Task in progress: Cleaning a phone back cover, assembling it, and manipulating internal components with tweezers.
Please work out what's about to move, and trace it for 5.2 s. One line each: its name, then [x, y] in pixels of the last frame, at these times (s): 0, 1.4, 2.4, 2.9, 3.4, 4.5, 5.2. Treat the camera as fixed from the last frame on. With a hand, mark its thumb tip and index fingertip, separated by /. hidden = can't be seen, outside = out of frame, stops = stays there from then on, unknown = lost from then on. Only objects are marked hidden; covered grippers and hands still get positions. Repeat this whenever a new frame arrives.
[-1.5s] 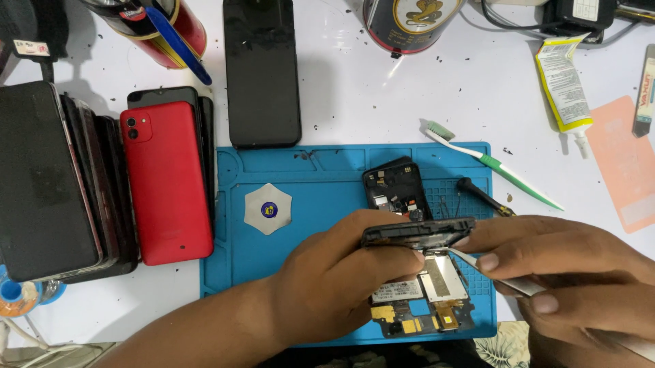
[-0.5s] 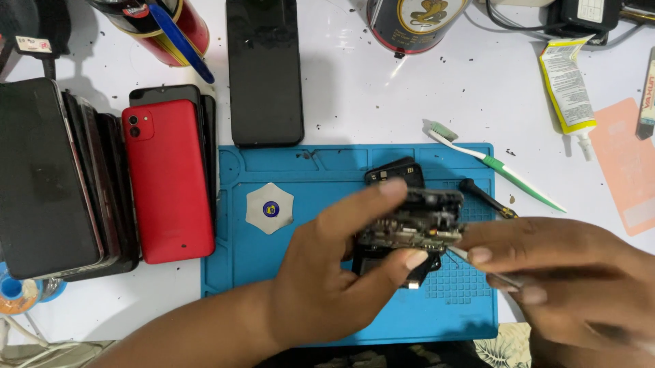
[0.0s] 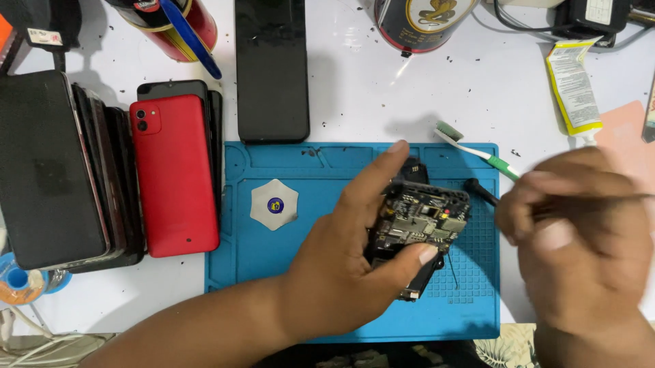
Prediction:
opened black phone with exposed circuit board: [418, 233] [417, 248] [419, 254] [422, 253] [420, 252] [424, 259] [415, 245]
curved metal tweezers: [588, 202] [510, 252] [492, 216] [529, 209] [514, 216] [525, 204] [508, 203]
left hand: [423, 254]/[398, 146] [421, 271]/[426, 190] [421, 266]/[429, 191] [421, 268]/[428, 191] [423, 269]/[432, 191] [418, 259]/[436, 197] [414, 234]/[417, 169]
right hand: [547, 225]/[545, 182] [485, 265]/[489, 230] [476, 230]/[483, 211] [514, 219]/[535, 175] [504, 229]/[514, 197] [514, 210]/[530, 185] [455, 205]/[458, 199]

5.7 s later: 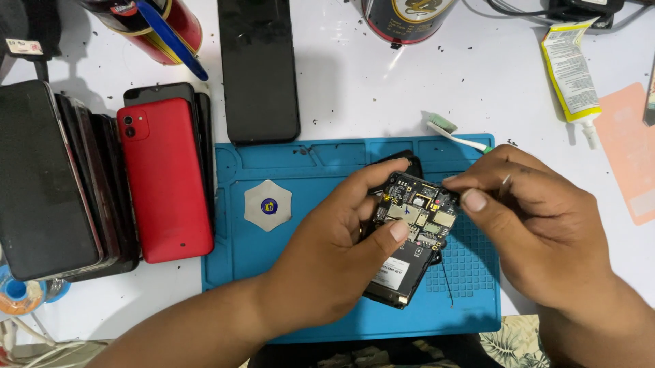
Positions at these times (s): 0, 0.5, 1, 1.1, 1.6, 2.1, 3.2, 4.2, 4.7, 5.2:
opened black phone with exposed circuit board: [407, 240] [397, 246] [401, 252] [402, 253] [414, 240] [416, 242] [438, 241] [420, 179] [378, 181] [348, 160]
curved metal tweezers: [506, 186] [561, 207] [589, 180] [551, 177] [494, 211] [492, 212] [507, 186] [533, 169] [547, 192] [511, 272]
left hand: [404, 225]/[407, 163] [395, 212]/[407, 161] [402, 218]/[416, 168] [402, 220]/[420, 171] [420, 241]/[417, 175] [411, 242]/[417, 176] [397, 244]/[417, 199] [373, 213]/[357, 177] [396, 228]/[396, 181] [366, 200]/[362, 148]
right hand: [468, 195]/[451, 188] outside/[587, 165] [635, 160]/[549, 163] [553, 173]/[490, 177] [443, 225]/[443, 197] [443, 224]/[441, 196] [460, 210]/[461, 168] [483, 181]/[496, 126] [563, 181]/[507, 167] [512, 284]/[494, 276]

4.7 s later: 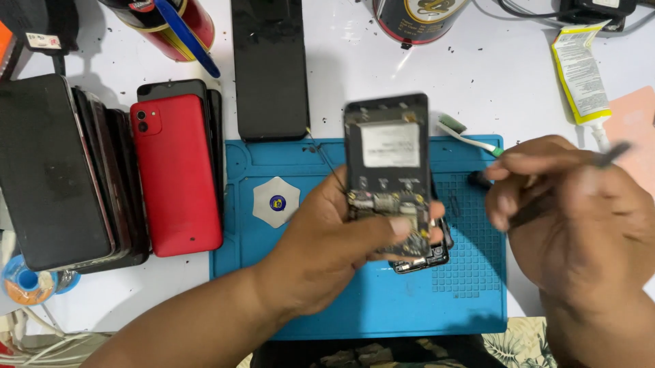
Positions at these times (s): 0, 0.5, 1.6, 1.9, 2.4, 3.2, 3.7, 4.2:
opened black phone with exposed circuit board: [388, 178] [359, 156] [362, 161] [356, 156] [356, 156] [362, 172] stops
curved metal tweezers: [558, 191] [520, 270] [470, 265] [515, 270] [529, 249] [517, 294] [511, 294] [508, 292]
left hand: [407, 224]/[406, 178] [376, 196]/[372, 146] [374, 190]/[386, 153] [381, 196]/[369, 140] [403, 232]/[372, 144] [409, 244]/[382, 166] [407, 244]/[374, 158] [407, 238]/[375, 158]
right hand: [574, 180]/[516, 167] [521, 281]/[503, 274] [455, 282]/[454, 264] [522, 295]/[522, 253] [518, 258]/[514, 236] [482, 298]/[494, 290] [477, 307]/[481, 281] [465, 303]/[470, 277]

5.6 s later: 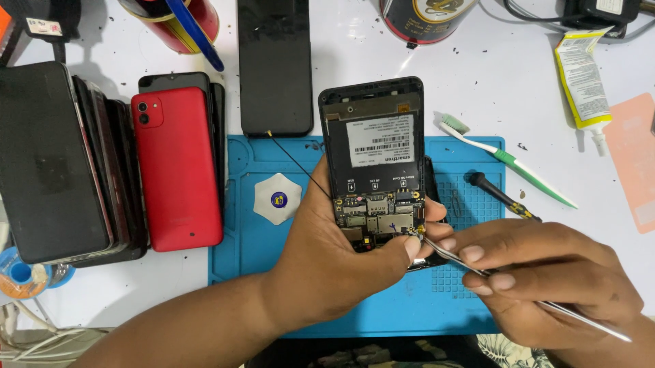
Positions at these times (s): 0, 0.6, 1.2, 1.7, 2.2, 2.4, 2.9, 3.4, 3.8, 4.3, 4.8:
opened black phone with exposed circuit board: [376, 168] [375, 167] [377, 165] [377, 167] [378, 165] [377, 166] [380, 166] [381, 166] [386, 169] [391, 173] [392, 175]
curved metal tweezers: [522, 291] [522, 291] [524, 291] [523, 291] [522, 291] [521, 291] [526, 292] [525, 290] [542, 270] [531, 276] [526, 275]
left hand: [419, 242]/[388, 155] [417, 240]/[392, 161] [418, 241]/[392, 161] [419, 243]/[395, 162] [418, 238]/[398, 167] [421, 242]/[396, 166] [423, 240]/[396, 165] [419, 238]/[392, 167] [426, 245]/[405, 169] [423, 242]/[403, 167] [425, 240]/[413, 169]
right hand: [473, 298]/[492, 283] [508, 304]/[493, 282] [489, 300]/[493, 278] [512, 297]/[497, 275] [535, 294]/[485, 271] [478, 295]/[482, 267] [470, 281]/[486, 270] [466, 281]/[484, 273] [498, 268]/[520, 253] [485, 272]/[504, 264] [478, 268]/[494, 261]

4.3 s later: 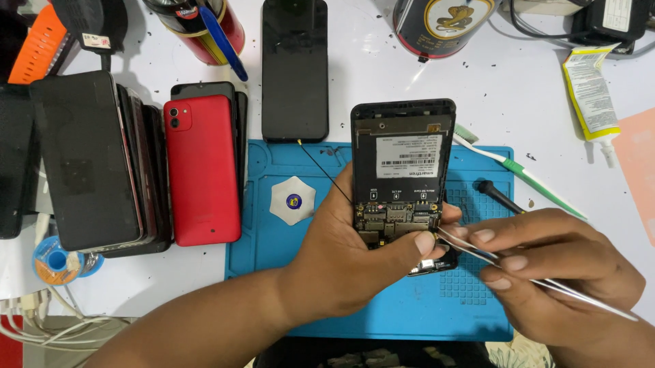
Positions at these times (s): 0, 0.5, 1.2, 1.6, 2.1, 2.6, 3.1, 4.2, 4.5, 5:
opened black phone with exposed circuit board: [401, 176] [402, 178] [404, 177] [403, 177] [404, 177] [404, 180] [403, 174] [402, 173] [414, 186] [425, 194]
curved metal tweezers: [534, 277] [530, 276] [535, 277] [534, 277] [530, 281] [543, 259] [539, 262] [553, 279] [538, 270] [536, 271]
left hand: [430, 240]/[413, 170] [433, 237]/[422, 172] [436, 239]/[422, 170] [434, 239]/[421, 172] [436, 236]/[422, 169] [437, 236]/[424, 173] [436, 236]/[417, 172] [428, 232]/[413, 167] [437, 242]/[422, 179] [441, 250]/[434, 191]
right hand: [490, 273]/[508, 264] [484, 269]/[499, 262] [486, 268]/[502, 262] [488, 267]/[503, 264] [486, 263]/[504, 267] [495, 252]/[514, 244] [492, 252]/[508, 242] [508, 273]/[520, 258] [466, 239]/[471, 218] [457, 242]/[468, 227]

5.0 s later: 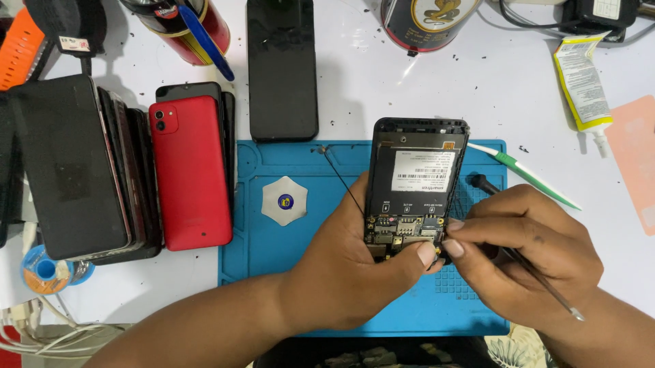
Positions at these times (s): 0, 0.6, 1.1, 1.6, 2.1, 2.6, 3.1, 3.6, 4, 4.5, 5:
opened black phone with exposed circuit board: [413, 191] [419, 196] [417, 194] [421, 199] [414, 192] [416, 196] [415, 192] [420, 200] [422, 205] [414, 199] [420, 202]
curved metal tweezers: [527, 266] [537, 254] [539, 243] [536, 244] [548, 272] [536, 264] [543, 247] [532, 247] [530, 254] [536, 249] [535, 254]
left hand: [431, 248]/[423, 187] [433, 259]/[434, 191] [428, 256]/[426, 190] [436, 257]/[441, 203] [430, 254]/[423, 191] [433, 252]/[429, 191] [431, 253]/[423, 184] [438, 251]/[439, 191] [435, 254]/[438, 196] [437, 254]/[434, 197] [441, 253]/[441, 193]
right hand: [448, 238]/[459, 223] [454, 246]/[463, 234] [462, 245]/[458, 235] [454, 247]/[465, 237] [450, 253]/[453, 234] [448, 247]/[456, 237] [468, 240]/[463, 231] [453, 244]/[461, 235] stops

